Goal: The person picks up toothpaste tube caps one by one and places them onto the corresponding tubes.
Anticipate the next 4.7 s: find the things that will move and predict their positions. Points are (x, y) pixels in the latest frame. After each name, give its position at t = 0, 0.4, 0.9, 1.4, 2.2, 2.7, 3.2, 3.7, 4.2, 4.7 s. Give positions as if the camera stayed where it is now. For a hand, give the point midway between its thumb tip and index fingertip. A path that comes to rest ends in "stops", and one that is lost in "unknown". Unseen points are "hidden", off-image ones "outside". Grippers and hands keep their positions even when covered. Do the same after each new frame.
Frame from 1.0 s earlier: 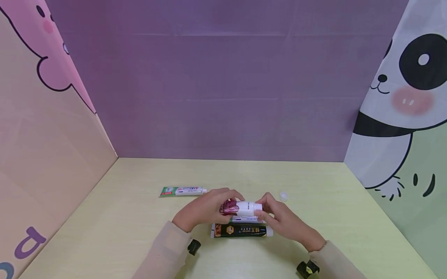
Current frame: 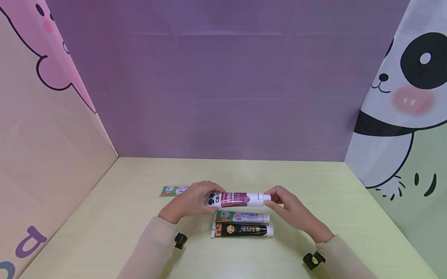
green and white toothpaste tube: (178, 191) (178, 191) (178, 191) (178, 191) (178, 191) (178, 191) (178, 191) (191, 191) (192, 191) (195, 193)
left hand: (216, 200) (218, 196) (221, 198) (222, 200) (222, 201) (216, 195) (200, 188) (191, 191) (190, 191) (194, 191)
right hand: (257, 199) (258, 197) (258, 199) (258, 203) (259, 203) (260, 201) (266, 197) (271, 196) (273, 196) (275, 195)

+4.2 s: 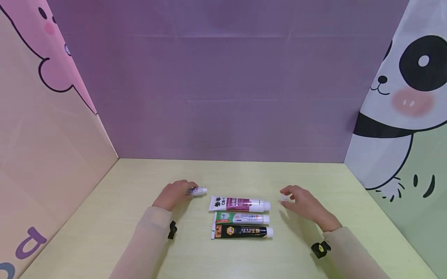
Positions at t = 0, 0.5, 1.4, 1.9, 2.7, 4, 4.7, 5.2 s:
green and white toothpaste tube: (191, 191) (194, 193) (201, 195) (209, 199) (216, 204) (234, 213) (250, 225) (243, 221)
small white toothpaste cap: (284, 198) (284, 197) (284, 198) (286, 201) (279, 204) (263, 210) (259, 213) (257, 212)
left hand: (189, 192) (194, 192) (205, 193) (209, 196) (217, 202) (230, 209) (236, 213) (236, 213)
right hand: (273, 197) (274, 196) (276, 198) (277, 200) (270, 204) (253, 210) (252, 213) (250, 213)

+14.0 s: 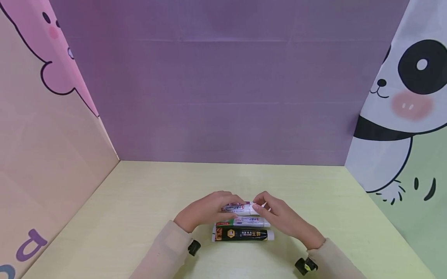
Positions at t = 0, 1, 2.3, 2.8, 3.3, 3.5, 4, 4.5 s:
green and white toothpaste tube: (233, 209) (233, 209) (232, 208) (237, 208) (239, 207) (239, 205) (237, 195) (240, 190)
small white toothpaste cap: (254, 209) (254, 209) (256, 208) (263, 208) (265, 207) (264, 205) (261, 195) (262, 191)
left hand: (234, 210) (234, 209) (229, 208) (217, 208) (214, 206) (214, 204) (216, 195) (219, 190)
right hand: (247, 204) (246, 210) (248, 208) (255, 208) (257, 207) (256, 205) (252, 197) (254, 191)

